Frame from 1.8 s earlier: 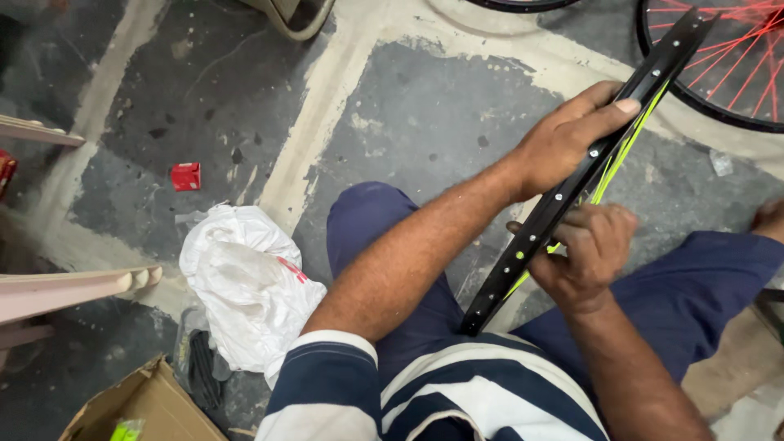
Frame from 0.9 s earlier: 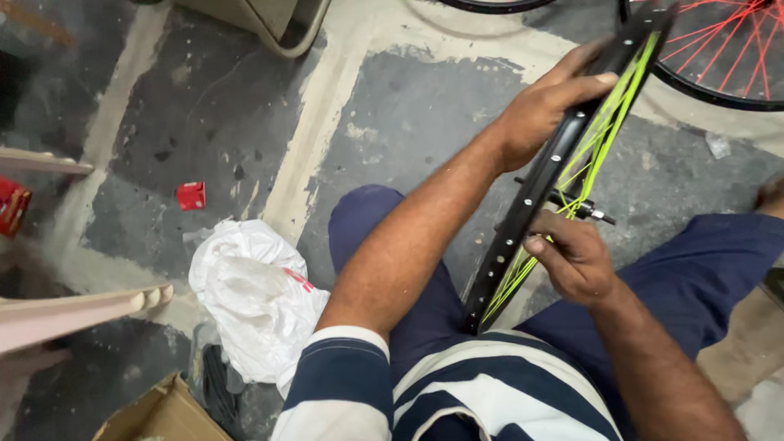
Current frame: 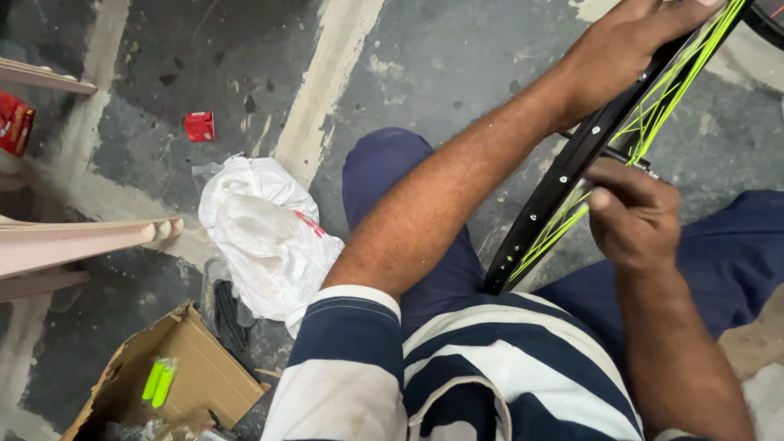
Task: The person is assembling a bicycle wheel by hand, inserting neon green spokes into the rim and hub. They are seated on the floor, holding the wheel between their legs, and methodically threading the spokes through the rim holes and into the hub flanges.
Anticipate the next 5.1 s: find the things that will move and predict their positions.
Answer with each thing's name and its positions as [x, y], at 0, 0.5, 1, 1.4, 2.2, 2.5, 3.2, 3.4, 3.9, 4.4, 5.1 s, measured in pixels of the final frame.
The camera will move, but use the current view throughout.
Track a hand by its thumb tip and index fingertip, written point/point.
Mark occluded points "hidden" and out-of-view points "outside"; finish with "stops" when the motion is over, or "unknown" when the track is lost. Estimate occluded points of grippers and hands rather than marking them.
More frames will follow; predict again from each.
black bicycle wheel with neon green spokes: [619, 129] [628, 126] [626, 128] [630, 125] [622, 130] [621, 128] [619, 147] [626, 140] [628, 138] [628, 132] [635, 127]
small metal spoke wrench: [586, 191] [575, 195] [573, 199] [571, 196] [570, 199] [571, 195] [556, 204] [572, 202] [585, 176] [552, 227] [590, 179]
left hand: [697, 11]/outside [689, 14]/[688, 3] [697, 9]/[696, 2] [699, 15]/[694, 4] [687, 15]/[687, 6] [686, 17]/[686, 8] [679, 33]/[675, 20] [682, 30]/[678, 21] [696, 12]/outside [701, 10]/outside [707, 11]/outside
right hand: [600, 198]/[593, 178] [559, 201]/[557, 178] [534, 185]/[551, 168] [557, 188]/[576, 184] [543, 180]/[566, 170] [577, 208]/[576, 178] [525, 193]/[533, 176] [567, 218]/[547, 186] [578, 181]/[563, 177] [563, 237]/[555, 222] [575, 195]/[583, 164]

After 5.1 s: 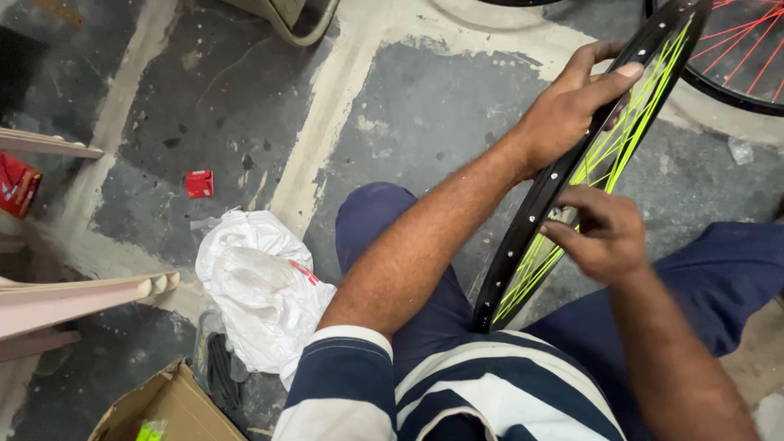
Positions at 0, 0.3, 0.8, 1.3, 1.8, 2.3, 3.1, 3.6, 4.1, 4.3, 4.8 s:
small metal spoke wrench: [557, 216] [544, 226] [553, 219] [554, 224] [550, 227] [552, 216] [554, 227] [552, 216] [549, 199] [553, 215] [554, 221]
left hand: [632, 73]/[623, 49] [627, 70]/[622, 47] [624, 71]/[621, 50] [626, 67]/[626, 52] [627, 71]/[622, 53] [627, 73]/[623, 53] [629, 80]/[625, 59] [644, 75]/[639, 30] [620, 72]/[631, 83] [635, 82]/[622, 96] [646, 87]/[627, 88]
right hand: [546, 231]/[549, 203] [530, 240]/[546, 224] [533, 238]/[527, 199] [519, 224]/[542, 207] [514, 219]/[539, 206] [552, 237]/[530, 213] [545, 245]/[523, 219] [545, 229]/[541, 221] [553, 203]/[550, 191] [551, 218]/[551, 189] [522, 222]/[544, 199]

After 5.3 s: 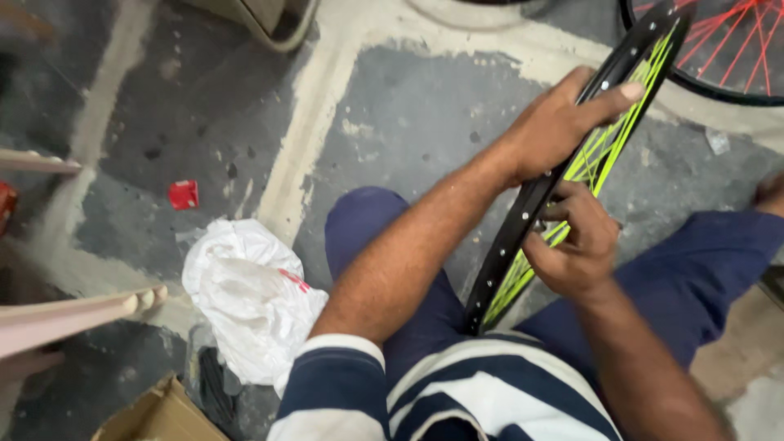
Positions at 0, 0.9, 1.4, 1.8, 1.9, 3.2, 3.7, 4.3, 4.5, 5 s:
black bicycle wheel with neon green spokes: [578, 172] [581, 179] [580, 175] [578, 172] [575, 174] [583, 182] [594, 190] [588, 179] [577, 179] [577, 183]
small metal spoke wrench: [541, 227] [541, 232] [542, 223] [539, 226] [538, 229] [537, 227] [570, 189] [557, 219] [551, 211] [561, 211]
left hand: [630, 94]/[611, 99] [638, 95]/[619, 95] [638, 90]/[612, 101] [627, 90]/[604, 95] [628, 92]/[606, 97] [519, 223]/[535, 176] [504, 258]/[515, 219] [651, 99]/[650, 33] [631, 108]/[631, 40] [639, 113]/[642, 33]
right hand: [526, 233]/[542, 217] [522, 236]/[539, 223] [529, 232]/[530, 205] [525, 235]/[513, 207] [537, 238]/[514, 211] [537, 242]/[539, 220] [572, 207]/[582, 191] [542, 218]/[568, 202] [544, 215]/[564, 187] [545, 219]/[552, 199]

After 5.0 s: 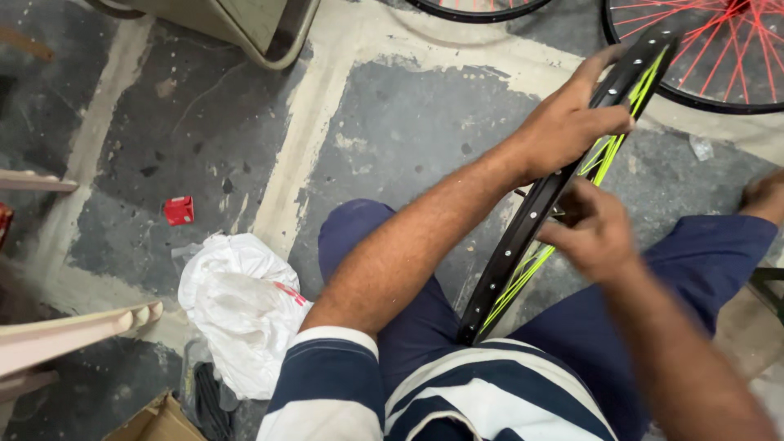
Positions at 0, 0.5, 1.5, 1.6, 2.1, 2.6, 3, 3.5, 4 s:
black bicycle wheel with neon green spokes: [570, 187] [575, 201] [571, 196] [572, 189] [575, 198] [577, 195] [581, 201] [568, 191] [575, 176]
small metal spoke wrench: [555, 216] [556, 233] [554, 226] [550, 226] [557, 229] [553, 227] [550, 237] [533, 225] [530, 219]
left hand: [626, 118]/[626, 41] [634, 123]/[632, 46] [625, 120]/[621, 49] [626, 121]/[621, 52] [634, 132]/[633, 51] [631, 131]/[627, 53] [635, 135]/[634, 57] [613, 121]/[623, 47] [597, 82]/[606, 103]
right hand: [539, 223]/[546, 204] [557, 236]/[542, 206] [532, 232]/[537, 207] [520, 210]/[547, 211] [559, 236]/[541, 209] [531, 243]/[515, 226] [550, 242]/[525, 220] [534, 213]/[523, 218] [531, 219]/[533, 206]

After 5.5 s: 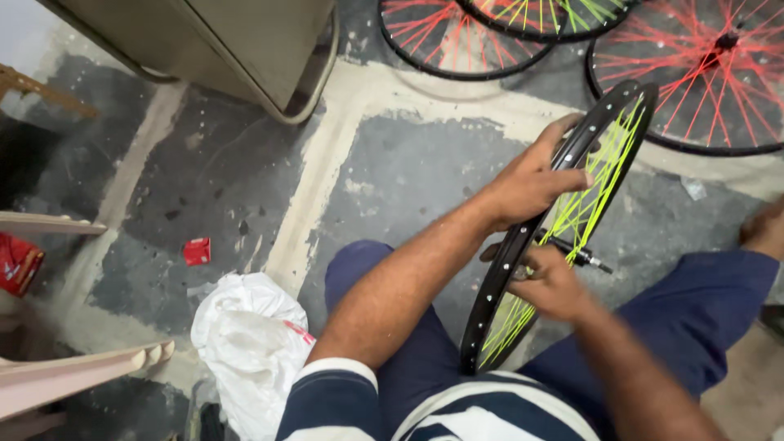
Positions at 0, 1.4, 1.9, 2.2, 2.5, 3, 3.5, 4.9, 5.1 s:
black bicycle wheel with neon green spokes: [559, 230] [560, 218] [562, 227] [560, 235] [561, 229] [561, 220] [556, 214] [566, 210] [564, 214]
small metal spoke wrench: [524, 271] [520, 275] [526, 277] [527, 266] [526, 266] [529, 263] [539, 264] stops
left hand: [586, 184]/[582, 120] [601, 177]/[589, 112] [591, 179]/[586, 119] [590, 178]/[579, 121] [589, 176]/[577, 120] [589, 170]/[577, 115] [605, 170]/[592, 100] [604, 167]/[591, 107] [603, 170]/[590, 109]
right hand: [503, 282]/[495, 259] [495, 260]/[499, 247] [515, 274]/[523, 266] [529, 270]/[520, 256] [518, 286]/[505, 253] [515, 273]/[526, 251] [544, 277]/[536, 252] [516, 267]/[529, 245] [524, 268]/[529, 248]

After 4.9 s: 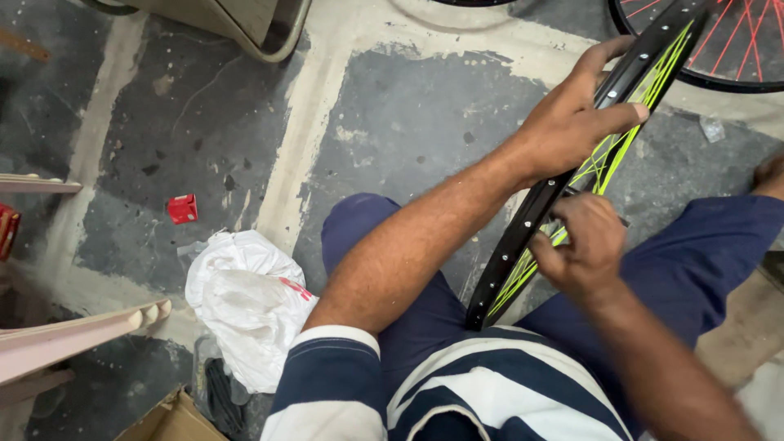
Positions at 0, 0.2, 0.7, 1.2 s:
right hand: [527, 232]/[543, 208] [536, 232]/[543, 211] [539, 244]/[519, 216] [527, 225]/[538, 211]

